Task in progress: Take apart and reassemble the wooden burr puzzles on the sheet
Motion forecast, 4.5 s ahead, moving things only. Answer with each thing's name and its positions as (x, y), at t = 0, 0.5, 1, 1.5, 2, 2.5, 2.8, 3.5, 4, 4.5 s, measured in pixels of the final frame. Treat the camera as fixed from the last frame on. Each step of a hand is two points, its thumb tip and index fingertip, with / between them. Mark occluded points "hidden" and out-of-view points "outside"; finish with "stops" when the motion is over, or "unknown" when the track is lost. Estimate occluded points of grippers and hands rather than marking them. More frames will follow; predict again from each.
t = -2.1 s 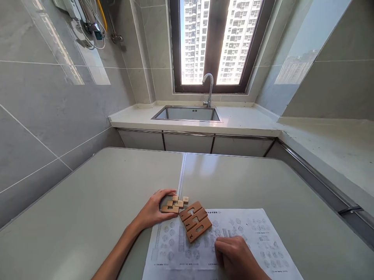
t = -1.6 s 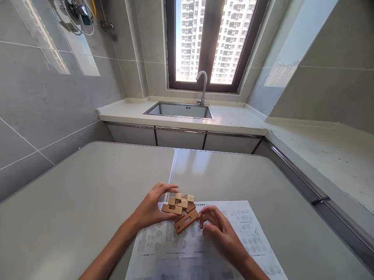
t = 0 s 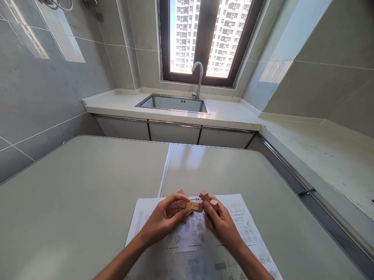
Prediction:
light wooden notched bar: (192, 206) (186, 209) (183, 202) (179, 196) (185, 198) (198, 216) (200, 219) (196, 221) (197, 223) (199, 222)
light wooden notched bar: (209, 200) (207, 207) (221, 201) (219, 199) (208, 199) (205, 210) (202, 217) (204, 221) (196, 219) (197, 220)
left hand: (191, 211)/(190, 204) (193, 216)/(191, 208) (185, 205)/(184, 199) (183, 197)/(189, 200) (188, 206)/(189, 190) (198, 223)/(197, 196) (203, 233)/(201, 200) (199, 228)/(202, 216) (197, 220)/(198, 216) (202, 232)/(201, 213)
right hand: (205, 202)/(199, 201) (203, 208)/(203, 206) (219, 193)/(211, 191) (223, 192)/(212, 198) (213, 205)/(204, 201) (213, 214)/(200, 203) (209, 217)/(196, 208) (207, 214)/(198, 211) (203, 221)/(196, 214) (204, 215)/(196, 214)

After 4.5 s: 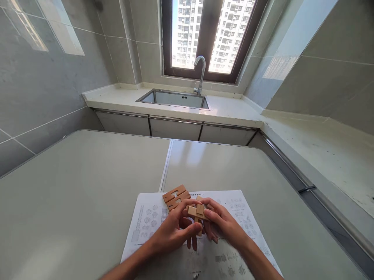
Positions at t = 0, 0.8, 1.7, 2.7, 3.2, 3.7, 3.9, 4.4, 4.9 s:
light wooden notched bar: (199, 215) (199, 218) (199, 217) (189, 203) (189, 202) (190, 203) (192, 208) stops
light wooden notched bar: (198, 213) (197, 211) (197, 211) (188, 197) (188, 196) (189, 197) (191, 200) (189, 201) (190, 203)
left hand: (203, 224)/(201, 207) (208, 238)/(200, 207) (208, 236)/(200, 206) (198, 214)/(188, 191) (197, 214)/(188, 190) (197, 216)/(189, 190) (200, 221)/(192, 196) (200, 222)/(193, 198) (201, 225)/(194, 200)
right hand: (204, 209)/(196, 208) (204, 206)/(196, 204) (205, 204)/(197, 203) (205, 202)/(203, 207) (210, 196)/(204, 206) (206, 200)/(199, 203) (205, 204)/(200, 202) (203, 210)/(196, 202) (204, 212)/(200, 209)

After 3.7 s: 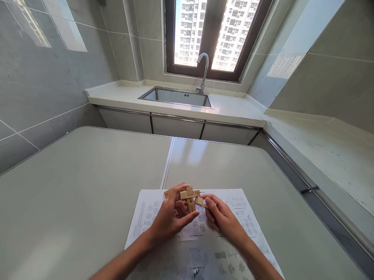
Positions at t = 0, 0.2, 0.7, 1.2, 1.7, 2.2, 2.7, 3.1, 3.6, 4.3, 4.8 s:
light wooden notched bar: (191, 201) (193, 205) (191, 206) (193, 208) (194, 210) (193, 210) (193, 207) (193, 208) (193, 212) stops
light wooden notched bar: (190, 194) (192, 198) (190, 198) (191, 201) (192, 203) (191, 202) (192, 200) (192, 201) (192, 205) stops
left hand: (198, 213)/(190, 188) (200, 218)/(193, 194) (200, 219)/(194, 195) (202, 222)/(195, 198) (203, 226)/(196, 198) (202, 227)/(195, 198) (203, 224)/(196, 196) (202, 225)/(196, 197) (202, 230)/(198, 199) stops
right hand: (207, 198)/(200, 201) (206, 201)/(201, 200) (204, 208)/(196, 200) (205, 210)/(201, 206) (204, 211)/(200, 207) stops

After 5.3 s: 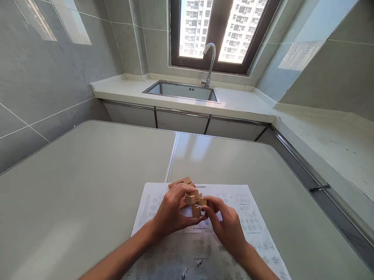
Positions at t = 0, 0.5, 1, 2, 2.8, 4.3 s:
light wooden notched bar: (196, 206) (198, 207) (198, 203) (206, 195) (233, 180) (240, 178)
light wooden notched bar: (192, 199) (195, 202) (195, 195) (203, 194) (233, 178) (241, 176)
light wooden notched bar: (202, 201) (203, 205) (203, 199) (207, 198) (234, 180) (242, 178)
left hand: (205, 217)/(198, 194) (206, 219)/(201, 197) (207, 224)/(201, 189) (201, 212)/(199, 183) (194, 200)/(195, 183) (185, 184)/(180, 186)
right hand: (207, 207)/(203, 201) (205, 211)/(202, 205) (211, 203)/(207, 195) (214, 196)/(210, 203) (237, 179)/(237, 179) (210, 202)/(207, 195)

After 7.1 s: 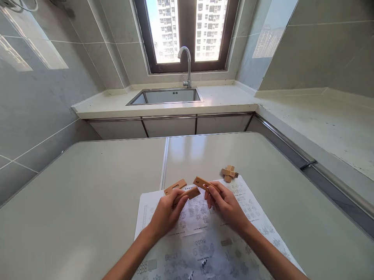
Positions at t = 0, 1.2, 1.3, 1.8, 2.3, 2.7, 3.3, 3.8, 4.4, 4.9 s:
flat brown wooden slat with side notch: (189, 194) (193, 196) (193, 197) (193, 196) (193, 197) (196, 200) (195, 201) (197, 197) stops
flat brown wooden slat with closed slot: (205, 185) (201, 189) (202, 189) (201, 191) (200, 193) (202, 196) (201, 197) (197, 199) stops
left hand: (187, 197)/(186, 202) (192, 196)/(192, 206) (192, 196)/(192, 206) (192, 196)/(191, 206) (192, 198)/(192, 207) (193, 199)/(194, 210) (194, 200)/(194, 210) (195, 199)/(191, 209) (196, 201)/(194, 213) (197, 202)/(195, 213)
right hand: (210, 187)/(204, 190) (205, 201)/(199, 182) (206, 200)/(199, 181) (205, 201)/(198, 183) (204, 204)/(197, 184) (204, 206)/(197, 186) (203, 208)/(195, 188) (200, 208)/(191, 189) (202, 204)/(193, 193) (203, 204)/(194, 193)

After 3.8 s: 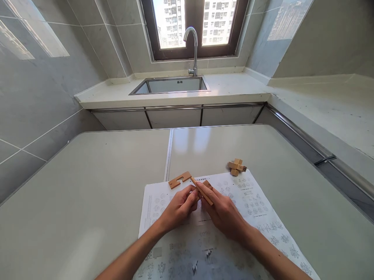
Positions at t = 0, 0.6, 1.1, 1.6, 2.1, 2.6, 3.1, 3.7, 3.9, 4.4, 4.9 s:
flat brown wooden slat with side notch: (180, 179) (180, 179) (180, 179) (183, 178) (197, 189) (205, 191) (205, 175) (203, 184) (204, 184) (202, 184) (201, 183)
flat brown wooden slat with side notch: (202, 190) (203, 190) (203, 190) (175, 171) (191, 181) (188, 177) (185, 177) (196, 187) (196, 187) (199, 188) (199, 190)
flat brown wooden slat with closed slot: (202, 191) (202, 192) (203, 192) (175, 172) (191, 181) (188, 176) (185, 173) (194, 181) (195, 182) (199, 182) (199, 183)
left hand: (200, 191)/(195, 201) (201, 194)/(199, 205) (202, 195)/(199, 205) (176, 175)/(179, 188) (190, 183)/(192, 192) (187, 180)/(194, 186) (185, 179)/(192, 180) (196, 189)/(204, 191) (195, 189)/(202, 193) (199, 195)/(202, 202) (199, 195)/(206, 199)
right hand: (204, 200)/(196, 181) (207, 196)/(198, 185) (208, 197)/(199, 185) (207, 198)/(203, 177) (202, 201)/(195, 192) (207, 193)/(208, 188) (216, 180)/(214, 179) (213, 187)/(208, 185) (213, 186)/(208, 185) (211, 186)/(207, 186) (210, 186)/(207, 187)

